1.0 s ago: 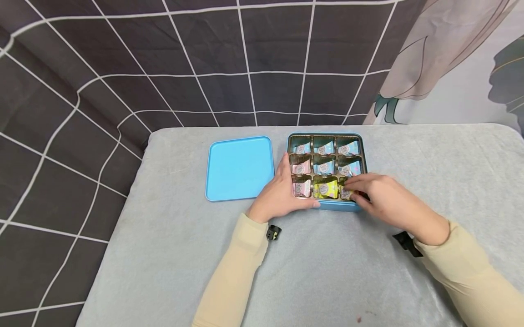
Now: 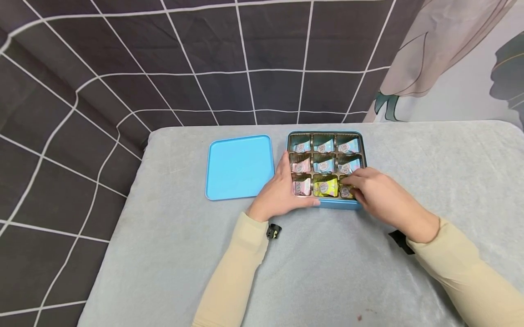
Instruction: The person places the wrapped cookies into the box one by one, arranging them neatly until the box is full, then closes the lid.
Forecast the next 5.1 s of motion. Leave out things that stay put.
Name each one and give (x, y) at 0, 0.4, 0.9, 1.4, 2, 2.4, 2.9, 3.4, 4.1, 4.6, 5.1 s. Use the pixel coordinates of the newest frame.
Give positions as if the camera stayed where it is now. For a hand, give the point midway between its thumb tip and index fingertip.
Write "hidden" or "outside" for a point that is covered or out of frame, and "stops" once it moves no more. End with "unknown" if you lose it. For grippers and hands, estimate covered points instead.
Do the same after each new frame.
right hand: (352, 187) (353, 185) (355, 185) (355, 187) (352, 180) (347, 176) (323, 176) (287, 190) (261, 217) (260, 213) (258, 209)

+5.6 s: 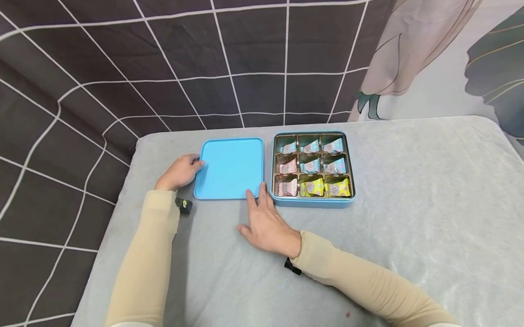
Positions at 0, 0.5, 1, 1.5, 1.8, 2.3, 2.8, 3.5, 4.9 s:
blue square tin lid: (230, 169) (226, 167) (225, 161) (227, 155) (223, 144) (244, 119) (275, 109) (303, 108) (310, 147)
left hand: (202, 158) (195, 158) (191, 148) (194, 139) (184, 133) (198, 122) (227, 118) (246, 109) (273, 135)
right hand: (246, 208) (244, 207) (243, 204) (246, 199) (252, 186) (292, 130) (329, 110) (349, 103) (355, 133)

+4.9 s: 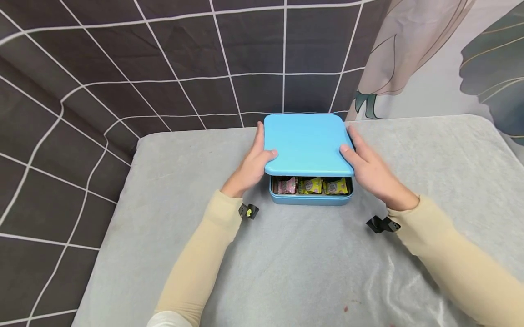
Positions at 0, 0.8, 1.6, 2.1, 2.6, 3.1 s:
blue square tin lid: (308, 145) (309, 160) stops
left hand: (271, 134) (279, 152) (280, 157) (281, 158) (286, 155) (286, 155)
right hand: (351, 132) (346, 153) (344, 158) (344, 158) (342, 155) (340, 155)

